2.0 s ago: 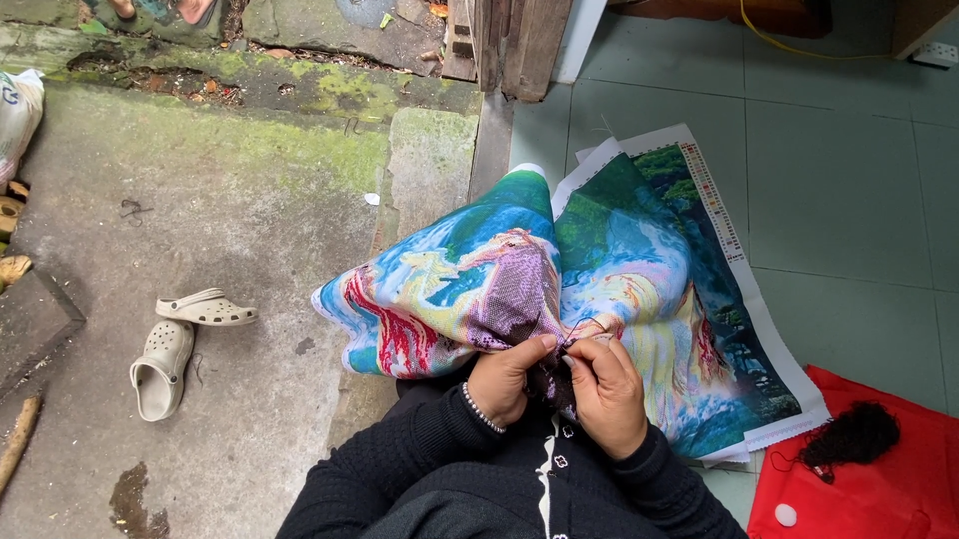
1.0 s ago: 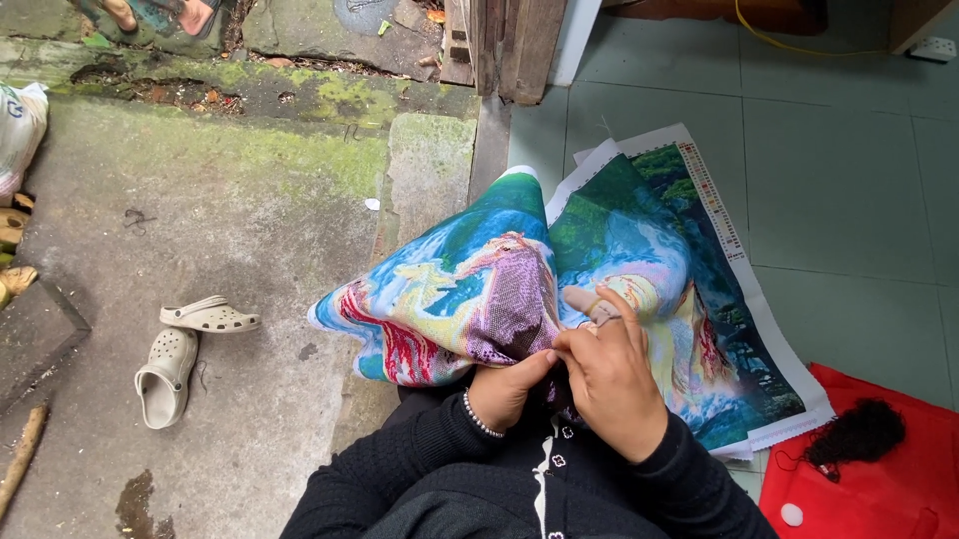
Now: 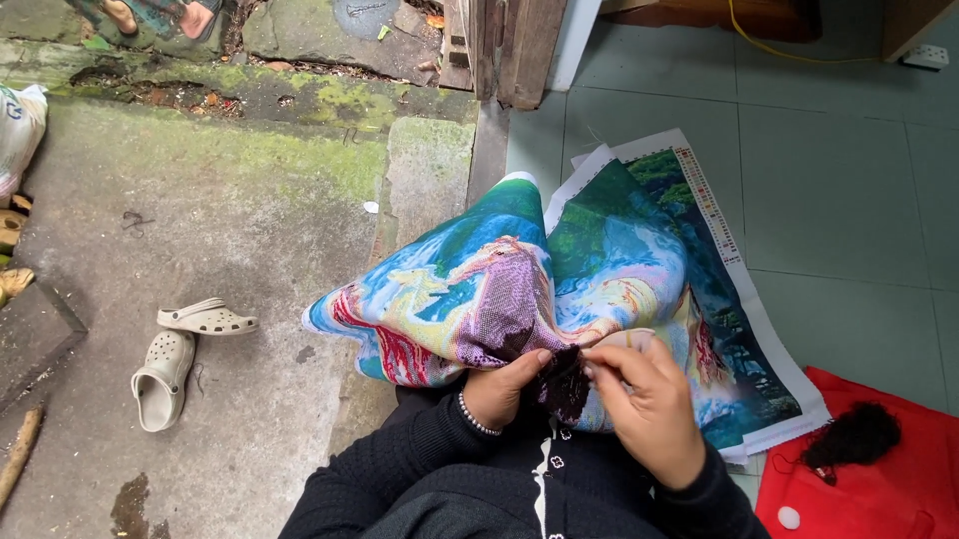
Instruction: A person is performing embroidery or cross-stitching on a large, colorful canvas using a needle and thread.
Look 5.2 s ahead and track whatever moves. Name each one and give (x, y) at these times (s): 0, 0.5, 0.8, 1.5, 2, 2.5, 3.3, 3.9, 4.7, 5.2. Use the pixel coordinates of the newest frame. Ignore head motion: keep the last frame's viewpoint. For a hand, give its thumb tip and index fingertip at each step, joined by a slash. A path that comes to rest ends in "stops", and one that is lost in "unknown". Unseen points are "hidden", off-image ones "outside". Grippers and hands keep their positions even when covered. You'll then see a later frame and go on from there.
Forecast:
needle with dark thread: (580, 352) (571, 353) (573, 354) (568, 357) (563, 352) (562, 350) (562, 350) (562, 351) (544, 347) (540, 332)
left hand: (547, 356)/(552, 342) (551, 359)/(565, 335) (553, 360)/(571, 340) (552, 353)/(561, 327) (548, 346)/(552, 332) (548, 345)/(552, 327) (550, 347)/(553, 330) (550, 347)/(552, 327) (548, 351)/(549, 316) (556, 360)/(556, 331)
right hand: (596, 370)/(588, 354) (586, 367)/(574, 354) (588, 369)/(573, 356) (578, 364)/(576, 359) (572, 359)/(568, 355) (573, 359)/(567, 354) (573, 360)/(567, 353) (573, 357)/(567, 354) (568, 359)/(543, 349) (569, 349)/(542, 333)

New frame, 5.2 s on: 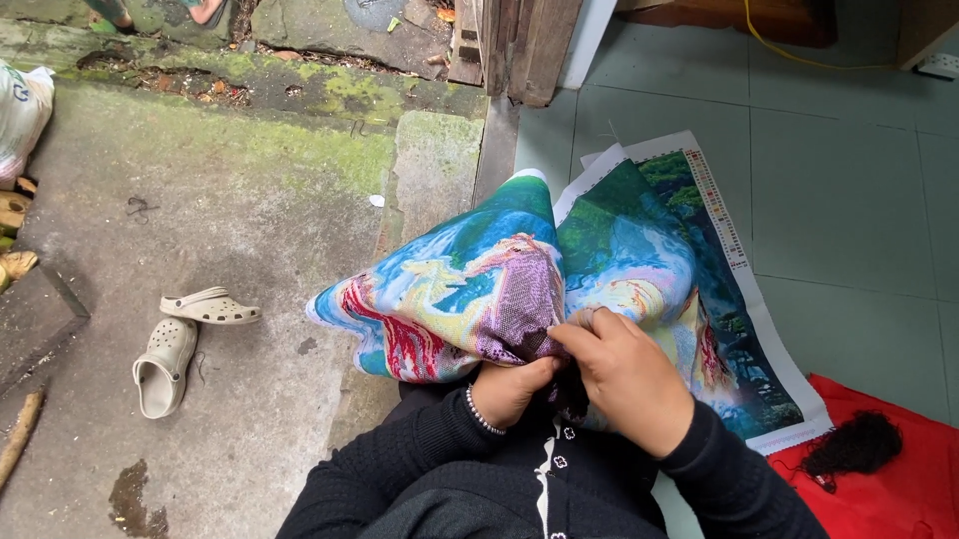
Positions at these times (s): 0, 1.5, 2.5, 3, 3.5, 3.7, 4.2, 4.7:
needle with dark thread: (550, 332) (584, 334) (576, 347) stops
right hand: (579, 350)/(552, 333) (616, 342)/(593, 330) (587, 361)/(575, 350) (588, 363)/(584, 361) (584, 355)/(595, 362) (589, 352)/(592, 358) (582, 353)/(586, 349) (586, 355)/(575, 349)

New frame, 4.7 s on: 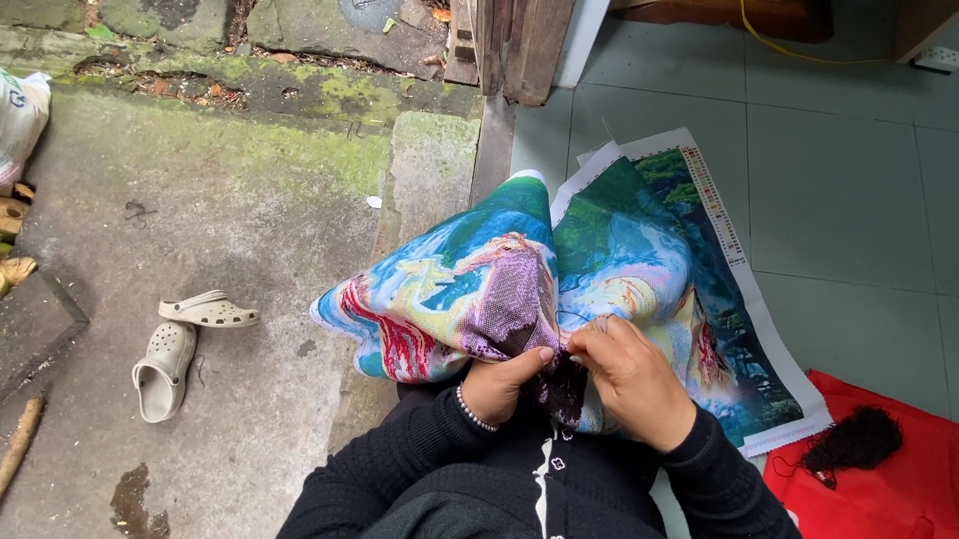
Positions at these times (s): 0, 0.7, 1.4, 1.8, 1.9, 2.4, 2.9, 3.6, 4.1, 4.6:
needle with dark thread: (566, 346) (567, 349) (565, 347) (536, 336) (541, 338) (537, 380) (551, 481) (558, 412) (544, 340) (623, 352)
left hand: (549, 349)/(551, 320) (561, 344)/(552, 325) (567, 349)/(558, 326) (548, 347)/(548, 316) (546, 346)/(548, 315) (546, 346)/(544, 336) (541, 341)/(540, 311) (499, 300)/(489, 258) (453, 390)/(452, 374) (529, 296)/(549, 270)
right hand: (583, 353)/(571, 348) (580, 348)/(569, 356) (573, 345)/(567, 344) (551, 345)/(542, 335) (553, 345)/(551, 323) (546, 385)/(542, 381) (566, 520)/(551, 507) (572, 402)/(566, 411) (557, 337)/(556, 341) (642, 347)/(635, 347)

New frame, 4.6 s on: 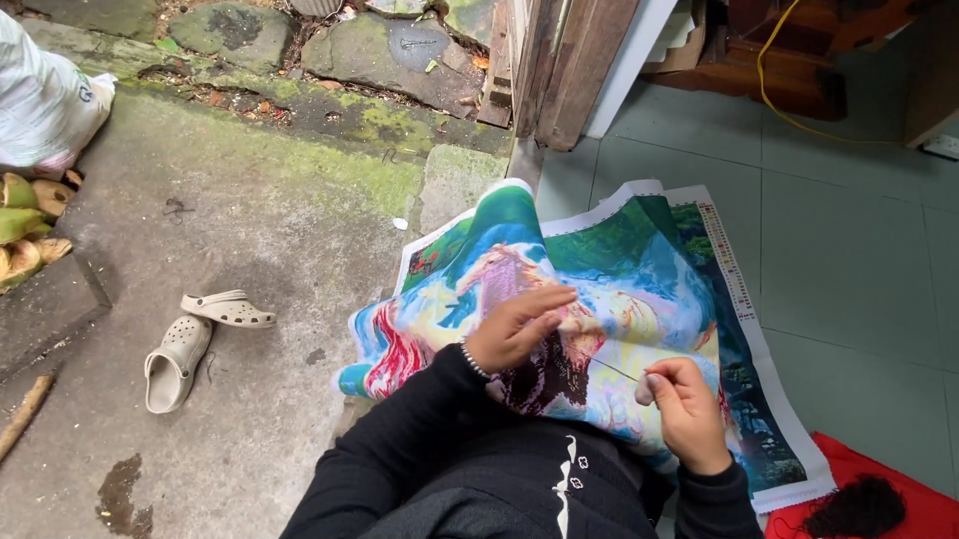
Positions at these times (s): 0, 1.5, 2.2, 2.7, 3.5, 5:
large colorful cross-stitch canvas: (566, 326) (555, 320) (557, 322) (552, 321) (560, 314) (549, 314)
needle with dark thread: (635, 379) (528, 394) (567, 381) (544, 356) (520, 378) (530, 338)
left hand: (553, 313)/(573, 292) (514, 326)/(506, 283) (494, 323)/(500, 292) (426, 429)/(407, 417) (515, 349)/(528, 353) (527, 328)/(513, 306)
right hand: (653, 376)/(647, 376) (531, 391)/(531, 396) (574, 381)/(570, 383) (550, 355)/(550, 356) (525, 379)/(524, 381) (536, 342)/(535, 335)

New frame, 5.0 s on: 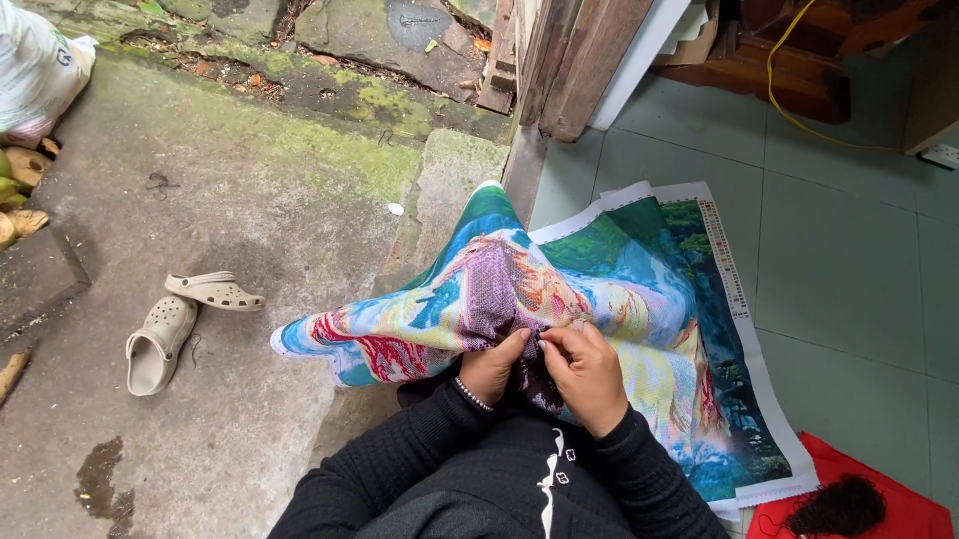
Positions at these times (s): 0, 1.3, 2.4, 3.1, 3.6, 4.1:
needle with dark thread: (538, 338) (541, 338) (536, 334) (536, 334) (537, 331) (524, 319)

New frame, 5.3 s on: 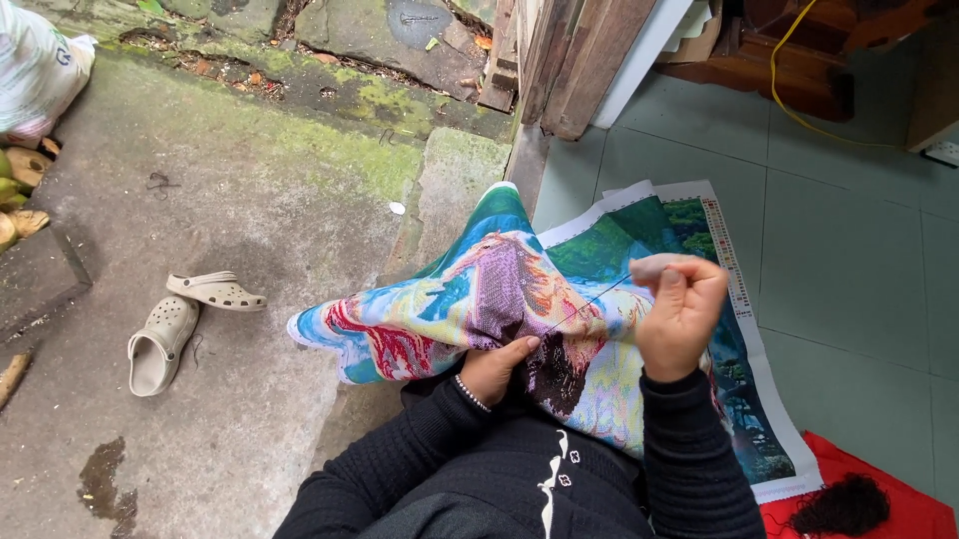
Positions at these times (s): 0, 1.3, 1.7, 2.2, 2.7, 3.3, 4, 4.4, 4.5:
needle with dark thread: (631, 274) (542, 333) (543, 330) (543, 332) (543, 333) (541, 334) (540, 334) (522, 335) (518, 334)
right hand: (674, 264)/(672, 266) (552, 339)/(547, 334) (551, 330)/(547, 330) (552, 333)/(547, 333) (551, 334)/(547, 334) (549, 333)/(546, 335) (548, 336)/(549, 329) (534, 335)/(524, 330) (528, 337)/(521, 336)

